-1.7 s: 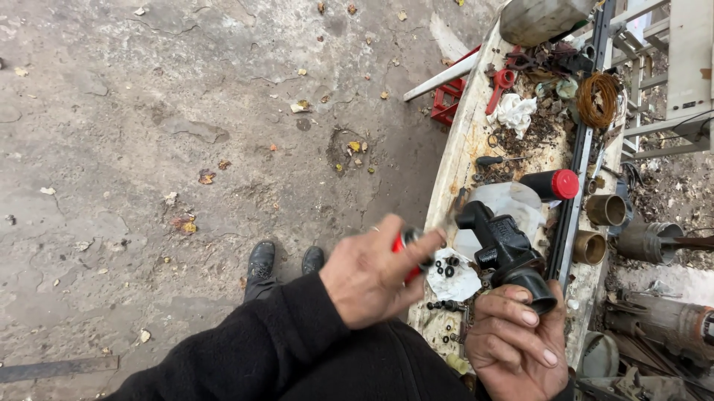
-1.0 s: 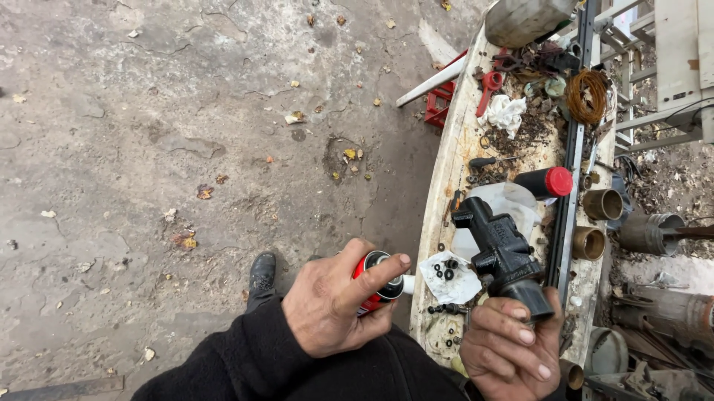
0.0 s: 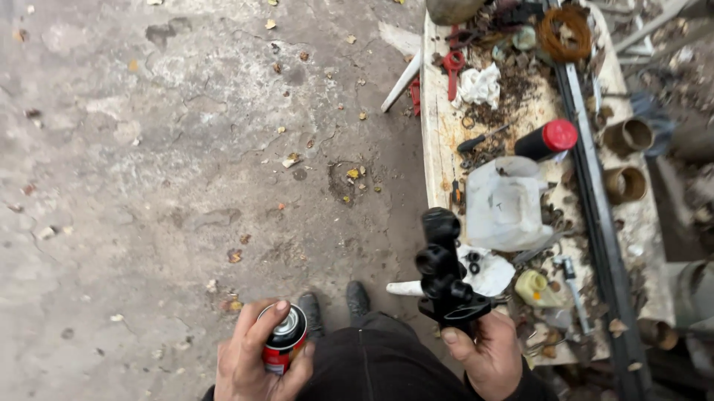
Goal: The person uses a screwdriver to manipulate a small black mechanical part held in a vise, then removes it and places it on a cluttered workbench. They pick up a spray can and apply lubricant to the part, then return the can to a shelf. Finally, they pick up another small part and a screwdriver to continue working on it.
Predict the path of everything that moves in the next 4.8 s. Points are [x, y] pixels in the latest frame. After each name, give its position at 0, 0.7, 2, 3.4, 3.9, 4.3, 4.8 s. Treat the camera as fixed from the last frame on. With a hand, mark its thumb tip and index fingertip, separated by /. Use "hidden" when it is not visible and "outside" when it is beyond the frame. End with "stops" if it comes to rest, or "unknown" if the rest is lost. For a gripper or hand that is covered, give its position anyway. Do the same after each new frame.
red spray can: [282, 336] [341, 330] [360, 312] [334, 299] [299, 284] [340, 298] [302, 278]
black master cylinder body: [445, 271] [426, 256] [412, 251] [410, 249] [411, 249] [410, 250] [403, 250]
left hand: [307, 342]/[277, 301] [361, 346]/[358, 297] [376, 330]/[380, 277] [354, 307]/[344, 263] [326, 287]/[306, 243] [356, 301]/[346, 253] [319, 278]/[298, 234]
right hand: [451, 324]/[445, 310] [431, 295]/[449, 271] [425, 287]/[440, 281] [420, 283]/[439, 282] [420, 283]/[437, 282] [421, 285]/[436, 280] [420, 285]/[430, 287]

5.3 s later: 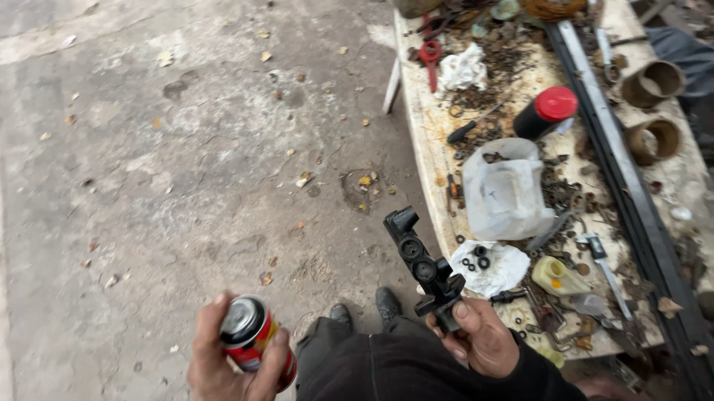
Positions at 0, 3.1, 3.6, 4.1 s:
black master cylinder body: [424, 268] hidden hidden outside
left hand: [277, 331]/[220, 299] outside outside [575, 291]/[592, 292]

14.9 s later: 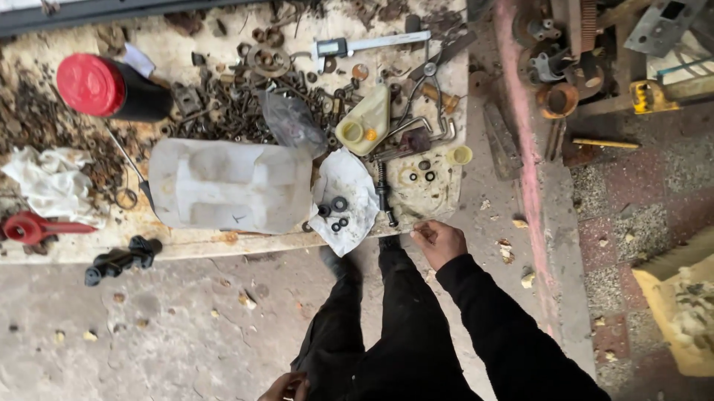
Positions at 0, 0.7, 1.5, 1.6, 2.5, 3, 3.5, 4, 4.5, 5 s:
small black piston: [390, 216] [392, 219] [389, 273] [384, 299] [381, 365] [376, 379] outside outside outside outside
orange and black screwdriver: hidden hidden [226, 245] [226, 245] [226, 245] [247, 240] outside outside outside outside
left hand: [303, 380]/[300, 374] [324, 380]/[320, 372] [371, 346]/[364, 326] [381, 351]/[370, 322] [276, 292]/[278, 277] [234, 247]/[236, 243] outside outside outside outside
right hand: [413, 236]/[418, 231] [389, 224]/[401, 227] [389, 289]/[393, 282] [384, 314]/[386, 305] [392, 371]/[375, 353] [383, 380]/[364, 347] outside outside outside outside

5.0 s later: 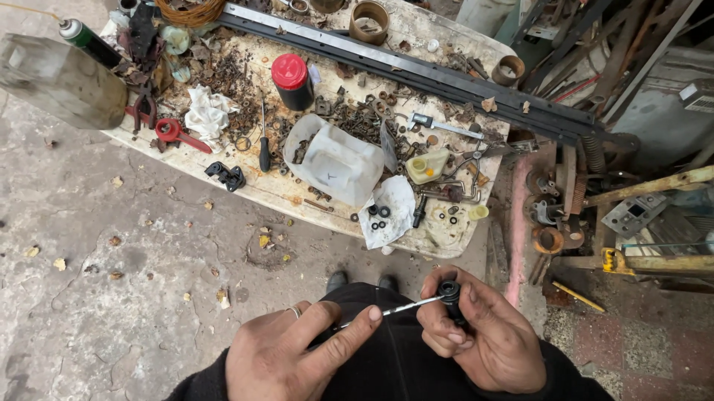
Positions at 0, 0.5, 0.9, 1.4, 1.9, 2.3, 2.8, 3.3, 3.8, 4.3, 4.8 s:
small black piston: [452, 299] [450, 316] [443, 341] [437, 355] [437, 362] [442, 356] [421, 370] [441, 362] [439, 358] [435, 362] [431, 385]
orange and black screwdriver: [379, 315] [382, 338] [375, 369] [371, 381] [366, 379] [374, 382] [378, 397] [373, 388] [374, 387] [378, 387] [415, 391]
left hand: [345, 349]/[377, 315] [327, 389]/[376, 336] [324, 396]/[377, 365] outside/[376, 378] outside/[375, 368] outside/[396, 368] [387, 390]/[416, 375] outside/[399, 376] outside/[402, 373] outside/[405, 373] outside/[400, 400]
right hand: [470, 285]/[430, 292] [448, 331]/[420, 318] [427, 361]/[416, 350] [426, 373]/[417, 358] [425, 379]/[419, 370] [427, 370]/[419, 365] [413, 396]/[413, 376] [421, 383]/[422, 371] [418, 375]/[422, 361] [414, 376]/[422, 361] outside/[421, 381]

